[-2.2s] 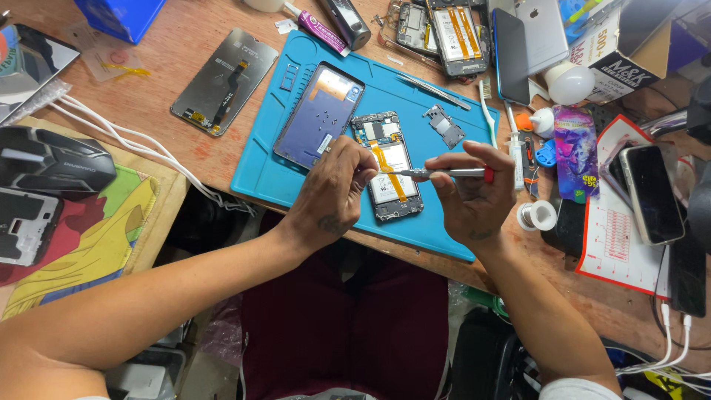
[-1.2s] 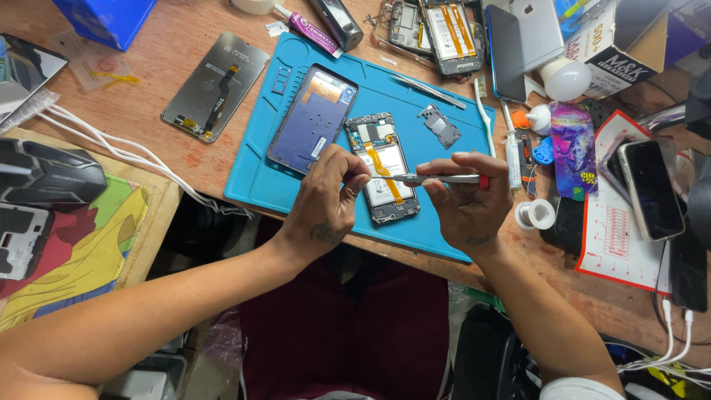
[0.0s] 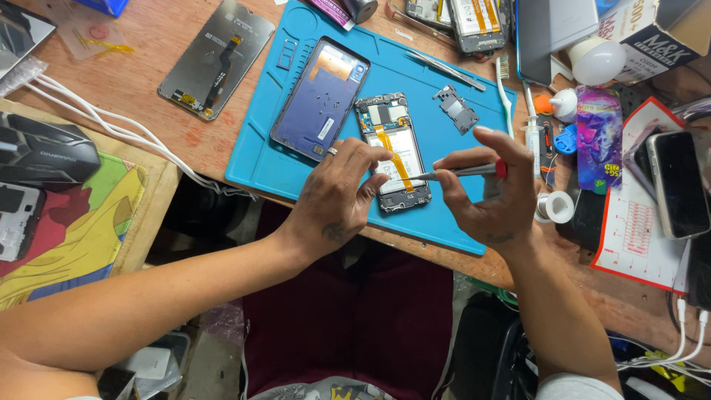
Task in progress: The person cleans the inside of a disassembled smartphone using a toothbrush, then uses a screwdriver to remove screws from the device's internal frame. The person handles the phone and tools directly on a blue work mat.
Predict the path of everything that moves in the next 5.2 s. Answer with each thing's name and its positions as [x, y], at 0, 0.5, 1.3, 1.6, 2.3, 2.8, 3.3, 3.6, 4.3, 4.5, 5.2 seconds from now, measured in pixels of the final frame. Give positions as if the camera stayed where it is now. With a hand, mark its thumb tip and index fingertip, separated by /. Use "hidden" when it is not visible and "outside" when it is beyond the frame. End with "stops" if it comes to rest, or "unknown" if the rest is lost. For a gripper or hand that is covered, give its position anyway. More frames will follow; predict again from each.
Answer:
silver precision screwdriver with red cap: [453, 173] [453, 183] [442, 185] [444, 182] [436, 187] [439, 186] [437, 184] [428, 193] [436, 190] [441, 187] [447, 180]
left hand: [387, 179]/[386, 161] [394, 221]/[390, 201] [393, 216]/[384, 206] [394, 217]/[386, 206] [395, 217]/[386, 207] [392, 217]/[386, 205] [393, 216]/[383, 206] [392, 216]/[382, 207] [341, 119]/[338, 117] [316, 102]/[314, 100] [317, 106]/[314, 107]
right hand: [440, 173]/[479, 133] [439, 183]/[462, 145] [427, 191]/[448, 161] [421, 191]/[449, 156] [420, 201]/[439, 164] [415, 195]/[438, 161] [417, 193]/[439, 160] [409, 202]/[429, 179] [412, 197]/[436, 164] [417, 193]/[447, 158] [425, 185]/[459, 150]

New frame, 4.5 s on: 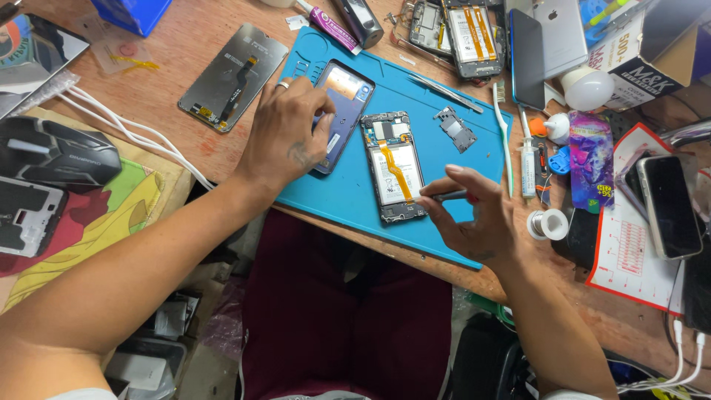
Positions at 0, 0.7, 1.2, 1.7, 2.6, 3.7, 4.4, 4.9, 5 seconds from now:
silver precision screwdriver with red cap: [446, 197] [451, 190] [455, 186] [453, 186] [458, 184] [458, 187] [450, 187] stops
left hand: [329, 117]/[327, 115] [330, 121]/[327, 122] [380, 205]/[388, 203] [395, 202]/[389, 191] [392, 199]/[388, 190] [394, 202]/[383, 184] stops
right hand: [423, 203]/[451, 169] [430, 195]/[462, 162] [433, 191]/[473, 156] [433, 194]/[478, 152] [441, 190]/[482, 149] [446, 193]/[492, 153] [440, 193]/[483, 153] stops

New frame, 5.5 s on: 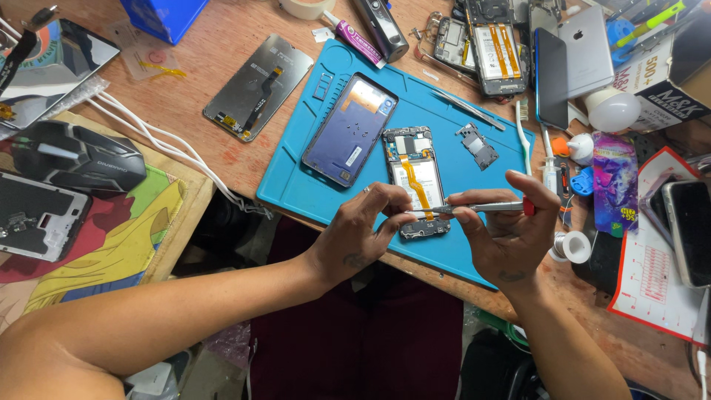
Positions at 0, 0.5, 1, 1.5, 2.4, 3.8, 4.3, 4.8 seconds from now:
silver precision screwdriver with red cap: [473, 208] [477, 209] [477, 209] [481, 211] [487, 216] [440, 224] [443, 223] [446, 218]
left hand: [415, 221]/[404, 201] [414, 218]/[406, 209] [411, 218]/[407, 210] [409, 217]/[408, 209] [392, 208]/[411, 194] [386, 210]/[408, 189] stops
right hand: [459, 214]/[506, 179] [464, 214]/[514, 179] [463, 216]/[511, 181] [469, 216]/[519, 183] [463, 215]/[514, 186] [417, 233]/[436, 203] [422, 227]/[441, 203] [423, 228]/[447, 202]

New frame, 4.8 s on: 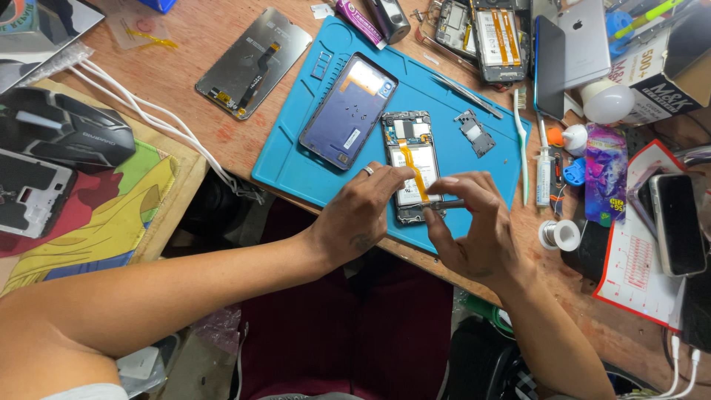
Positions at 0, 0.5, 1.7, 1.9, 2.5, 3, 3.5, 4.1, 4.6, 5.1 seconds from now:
silver precision screwdriver with red cap: [448, 204] [443, 206] [467, 204] [464, 205] [496, 194] [477, 202] [469, 203] [465, 203] [484, 211] [461, 219]
left hand: [388, 194]/[410, 172] [387, 193]/[411, 171] [349, 110]/[343, 102] [353, 111]/[347, 109] [400, 171]/[397, 177] [399, 181]/[398, 193] [405, 176]/[394, 196] [402, 180]/[393, 195] [399, 172]/[405, 184] [393, 190]/[408, 179]
right hand: [423, 214]/[450, 188] [417, 220]/[446, 194] [442, 207]/[488, 178] [439, 211]/[485, 182] [471, 197]/[545, 171] [456, 208]/[518, 179] [449, 208]/[507, 183] [445, 209]/[502, 186] [455, 210]/[511, 186] [436, 220]/[470, 188]

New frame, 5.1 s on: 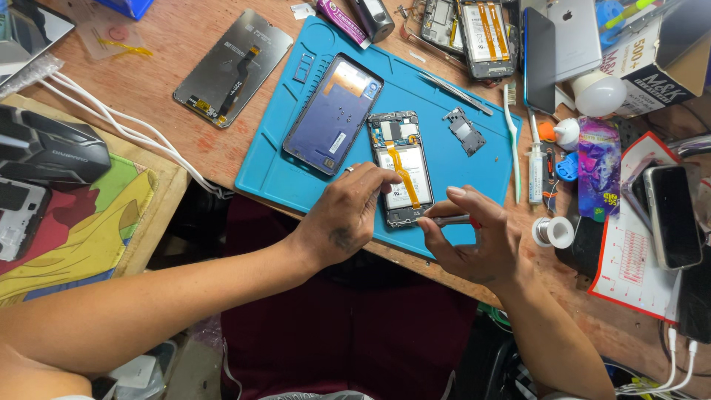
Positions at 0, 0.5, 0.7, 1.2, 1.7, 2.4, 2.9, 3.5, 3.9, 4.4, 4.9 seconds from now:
silver precision screwdriver with red cap: [448, 220] [437, 225] [434, 222] [436, 221] [435, 227] [432, 225] [426, 229] [449, 223] [464, 217] [462, 215] [479, 195]
left hand: [380, 192]/[395, 180] [376, 195]/[395, 181] [376, 196]/[394, 182] [378, 195]/[395, 181] [377, 196]/[396, 182] [378, 196]/[396, 183] [378, 197]/[395, 184] [364, 149]/[367, 140] [348, 123]/[335, 115] [352, 114]/[346, 119] [389, 188]/[393, 192]
right hand: [423, 221]/[454, 188] [409, 237]/[434, 198] [414, 232]/[435, 198] [415, 232]/[435, 204] [404, 238]/[430, 210] [411, 234]/[432, 211] [402, 233]/[426, 214] [419, 225]/[457, 196] [435, 219]/[483, 190] [435, 217]/[484, 184] [457, 198]/[526, 171]

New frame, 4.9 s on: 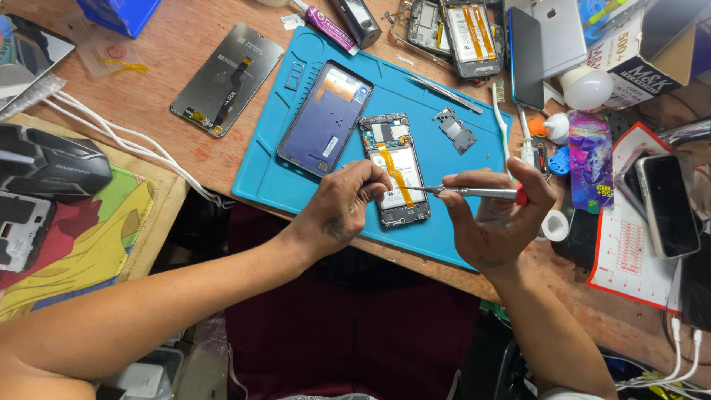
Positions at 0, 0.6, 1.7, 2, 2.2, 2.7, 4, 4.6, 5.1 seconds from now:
silver precision screwdriver with red cap: [467, 191] [453, 194] [438, 197] [455, 196] [454, 202] [444, 211] [435, 215] [426, 219] [421, 218]
left hand: [379, 187]/[384, 191] [388, 194]/[386, 194] [393, 205]/[389, 195] [381, 188]/[384, 179] [391, 221]/[389, 189] [393, 235]/[391, 194] [392, 233]/[389, 194] [389, 228]/[388, 186] [387, 226]/[390, 183]
right hand: [446, 195]/[509, 165] [433, 201]/[491, 166] [423, 204]/[469, 167] [436, 198]/[483, 160] [435, 201]/[474, 165] [423, 212]/[448, 177] [420, 220]/[440, 194] [411, 225]/[431, 201] [403, 228]/[426, 202]

